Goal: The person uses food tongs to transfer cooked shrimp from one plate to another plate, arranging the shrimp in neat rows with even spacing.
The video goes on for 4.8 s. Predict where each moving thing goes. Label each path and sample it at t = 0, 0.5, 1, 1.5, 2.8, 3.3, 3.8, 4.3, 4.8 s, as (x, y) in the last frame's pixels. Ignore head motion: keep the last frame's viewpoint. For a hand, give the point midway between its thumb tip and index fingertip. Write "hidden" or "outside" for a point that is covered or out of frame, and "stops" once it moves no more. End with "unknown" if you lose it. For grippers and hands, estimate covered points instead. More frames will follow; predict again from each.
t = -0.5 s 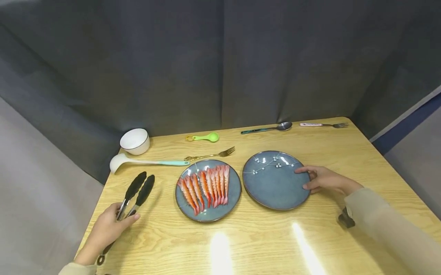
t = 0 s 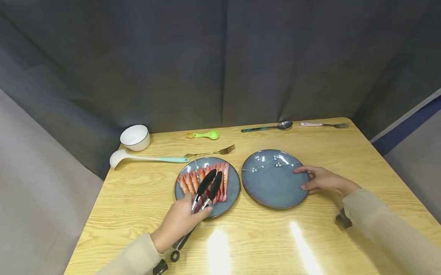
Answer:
black-tipped metal food tongs: (200, 208) (210, 210) (211, 207) (238, 194) (212, 194) (208, 205) (210, 203) (219, 196) (251, 192)
cooked shrimp: (226, 181) (226, 181) (228, 180) (255, 171) (262, 168) stops
cooked shrimp: (221, 181) (221, 181) (221, 181) (221, 181) (221, 181) (221, 181) (221, 181) (233, 174) (272, 174)
left hand: (210, 201) (222, 201) (225, 198) (246, 190) (221, 189) (217, 198) (221, 198) (230, 190) (263, 185)

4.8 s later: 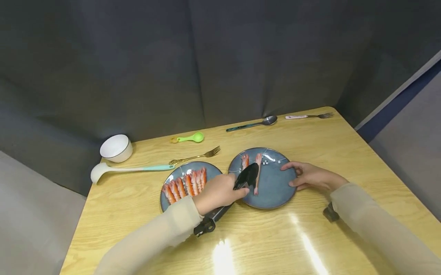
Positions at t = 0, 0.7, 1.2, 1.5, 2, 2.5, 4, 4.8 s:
black-tipped metal food tongs: (232, 197) (225, 194) (227, 194) (226, 191) (182, 205) (180, 213) (185, 208) (185, 212)
cooked shrimp: (258, 173) (250, 171) stops
cooked shrimp: (204, 183) (204, 183) (204, 183) (204, 183) (204, 183) (204, 183) (204, 183) (214, 189)
left hand: (246, 188) (239, 183) (239, 184) (237, 184) (197, 188) (196, 202) (199, 202) (202, 203)

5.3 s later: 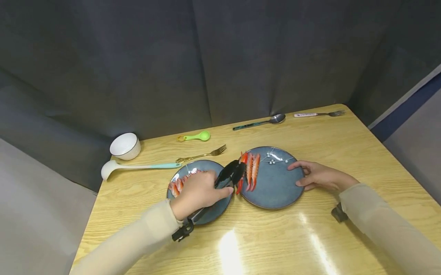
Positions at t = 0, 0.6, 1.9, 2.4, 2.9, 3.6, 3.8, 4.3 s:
black-tipped metal food tongs: (215, 192) (247, 189) (239, 190) (197, 203) (193, 220) (193, 223) (193, 225) (193, 220)
cooked shrimp: (242, 173) (261, 169) stops
left hand: (229, 188) (261, 180) (250, 184) (210, 192) (206, 208) (206, 211) (207, 214) (205, 210)

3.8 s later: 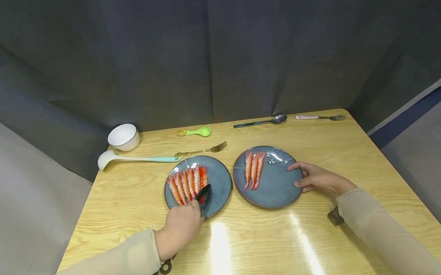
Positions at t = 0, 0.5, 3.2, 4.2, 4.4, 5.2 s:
black-tipped metal food tongs: (190, 220) (190, 215) (196, 210) (185, 205) (190, 200) (246, 190)
cooked shrimp: (203, 183) (203, 183) (206, 179) (208, 180) (216, 175) (266, 170)
left hand: (204, 211) (203, 206) (209, 203) (200, 200) (205, 196) (258, 184)

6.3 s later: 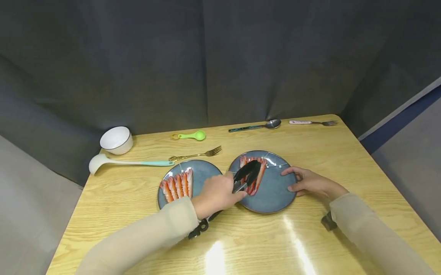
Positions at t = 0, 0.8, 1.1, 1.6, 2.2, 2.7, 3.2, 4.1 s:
black-tipped metal food tongs: (233, 191) (165, 218) (167, 219) (168, 216) (180, 207) (227, 197) (231, 194) (220, 189)
cooked shrimp: (190, 183) (190, 183) (190, 183) (191, 186) (207, 181) (260, 180) (265, 177) (265, 177)
left hand: (243, 186) (180, 208) (180, 206) (185, 207) (196, 201) (242, 194) (248, 188) (234, 186)

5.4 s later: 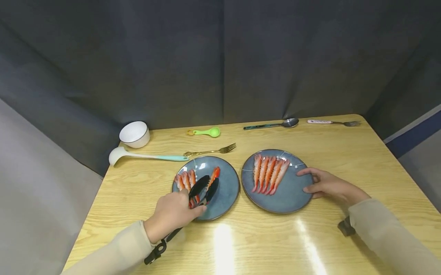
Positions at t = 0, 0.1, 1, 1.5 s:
black-tipped metal food tongs: (189, 209) (186, 209) (178, 209) (191, 199)
cooked shrimp: (213, 183) (215, 185) (215, 185) (227, 177)
left hand: (204, 206) (202, 205) (196, 202) (208, 195)

